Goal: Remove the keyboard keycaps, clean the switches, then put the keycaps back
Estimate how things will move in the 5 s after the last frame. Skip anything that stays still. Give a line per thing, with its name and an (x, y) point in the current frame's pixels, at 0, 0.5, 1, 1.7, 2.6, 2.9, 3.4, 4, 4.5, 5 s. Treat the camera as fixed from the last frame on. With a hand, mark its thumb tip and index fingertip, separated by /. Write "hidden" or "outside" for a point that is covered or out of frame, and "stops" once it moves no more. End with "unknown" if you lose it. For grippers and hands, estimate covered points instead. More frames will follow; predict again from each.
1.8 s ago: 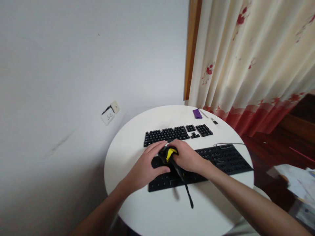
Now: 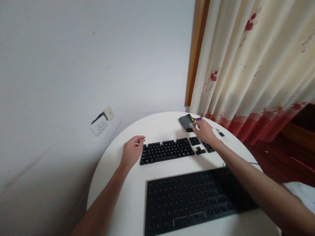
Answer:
black Ctrl keycap: (142, 163) (142, 163) (142, 163) (142, 163) (142, 163) (143, 164) (144, 166) (143, 171) stops
left hand: (144, 139)/(146, 138) (149, 142)/(151, 142) (152, 147)/(155, 146) (145, 144)/(147, 143) (138, 162)/(140, 160) (138, 169)/(142, 164) (143, 169)/(144, 165) (141, 172)/(145, 172) stops
right hand: (194, 127)/(192, 125) (211, 141)/(207, 138) (201, 155)/(194, 153) (202, 159)/(195, 154) (200, 156)/(196, 153) (200, 156)/(196, 152) (202, 154)/(197, 152) (204, 152)/(199, 150) (204, 152)/(198, 150) (205, 150)/(199, 146)

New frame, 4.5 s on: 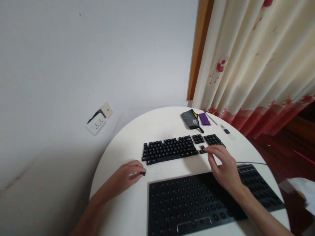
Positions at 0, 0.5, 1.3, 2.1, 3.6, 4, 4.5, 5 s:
black Ctrl keycap: (143, 173) (143, 173) (152, 206) (157, 213) hidden hidden hidden hidden
black Windows keycap: (149, 163) (149, 163) (149, 163) (149, 163) (148, 169) (161, 205) (162, 232) (162, 234)
left hand: (141, 173)/(147, 174) (142, 172)/(146, 173) (153, 211)/(157, 207) (157, 216)/(162, 214) outside outside outside outside
right hand: (210, 154)/(204, 151) (212, 152)/(205, 148) (209, 155)/(203, 153) (208, 156)/(203, 154) (148, 170)/(149, 172) (161, 214)/(157, 210) outside outside

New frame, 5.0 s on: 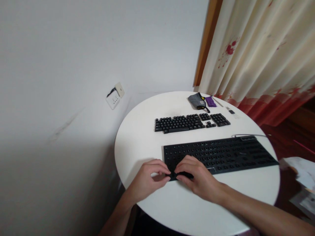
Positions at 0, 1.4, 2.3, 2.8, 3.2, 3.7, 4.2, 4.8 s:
black Alt keycap: (165, 132) (165, 132) (165, 132) (164, 136) (182, 169) (184, 172) stops
black spacebar keycap: (178, 130) (178, 130) (177, 131) (179, 133) (201, 143) (209, 164) (201, 169) (202, 168)
left hand: (169, 177)/(172, 175) (159, 142)/(162, 140) (165, 134)/(167, 130) (165, 138)/(166, 138) (185, 170)/(187, 173) (184, 172)/(188, 174) stops
right hand: (178, 177)/(174, 176) (183, 158)/(176, 155) (177, 133)/(176, 132) (179, 135)/(178, 135) (200, 144)/(199, 143) (208, 166)/(207, 165) (203, 169)/(200, 170) (203, 168)/(202, 171)

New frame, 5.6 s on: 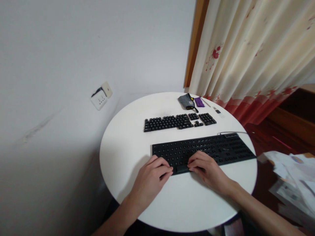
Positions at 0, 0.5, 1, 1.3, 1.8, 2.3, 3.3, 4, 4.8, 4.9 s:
black keyboard base: (204, 153) (204, 153) (203, 154) (199, 157) stops
black spacebar keycap: (188, 168) (189, 162) (191, 162) (184, 163) (179, 165) (175, 168) (175, 168) (176, 164) (175, 168) (175, 168)
left hand: (172, 170)/(174, 172) (175, 169)/(177, 158) (165, 174)/(174, 162) (167, 169)/(172, 158) (170, 163)/(174, 163) (168, 167)/(171, 165) (167, 170)/(169, 168) (164, 162)/(168, 161) (166, 169)/(169, 170) (166, 169)/(170, 170)
right hand: (191, 166)/(189, 170) (192, 164)/(190, 165) (193, 163)/(192, 165) (186, 165)/(185, 164) (189, 163)/(186, 166) (185, 166)/(182, 167) (187, 168)/(183, 171) (187, 165)/(186, 168) (187, 167)/(183, 171) (187, 168)/(184, 173)

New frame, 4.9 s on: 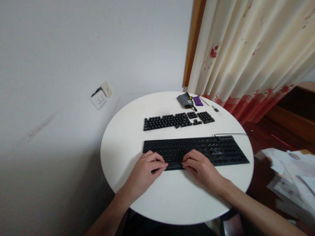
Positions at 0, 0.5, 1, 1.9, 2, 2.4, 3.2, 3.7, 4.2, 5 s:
black Alt keycap: (177, 127) (177, 127) (177, 127) (177, 127) (178, 126) (177, 127) (194, 161) stops
black keycap with white symbol: (183, 125) (183, 125) (183, 125) (183, 125) (183, 125) (182, 127) (198, 145) (200, 161) (198, 163) (201, 161)
left hand: (166, 166)/(169, 167) (165, 165)/(171, 162) (167, 166)/(171, 167) (175, 126)/(176, 124) (177, 126)/(178, 123) (178, 129)/(178, 129) (197, 163)/(198, 162) (196, 164)/(196, 166) (196, 165)/(194, 166) (189, 162)/(196, 163)
right hand: (186, 164)/(182, 169) (190, 166)/(184, 163) (193, 165)/(189, 165) (189, 127)/(186, 126) (187, 127)/(184, 125) (184, 127)/(182, 127) (202, 146)/(199, 144) (204, 161)/(199, 162) (203, 164)/(197, 164) (208, 165)/(201, 160)

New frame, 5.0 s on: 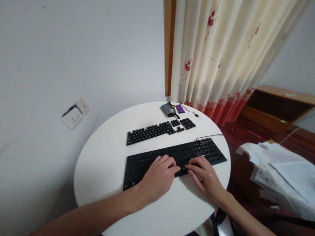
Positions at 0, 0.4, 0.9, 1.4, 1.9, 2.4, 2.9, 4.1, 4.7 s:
black menu keycap: (171, 133) (171, 133) (171, 133) (171, 137) (181, 153) (191, 168) (191, 169) (189, 169) (189, 167)
black Ctrl keycap: (174, 132) (174, 132) (174, 132) (174, 137) (186, 144) (195, 165) stops
left hand: (173, 172)/(180, 171) (174, 167)/(181, 169) (169, 135)/(171, 132) (170, 138)/(170, 140) (181, 154)/(182, 153) (192, 168)/(191, 170) (192, 169)/(189, 171) (189, 172)/(189, 172) (179, 130)/(177, 129)
right hand: (191, 171)/(184, 168) (189, 170)/(183, 168) (177, 134)/(175, 132) (175, 137)/(175, 139) (186, 144)/(185, 144) (197, 165)/(194, 168) (197, 166)/(194, 169) (199, 169)/(193, 167) (185, 131)/(182, 128)

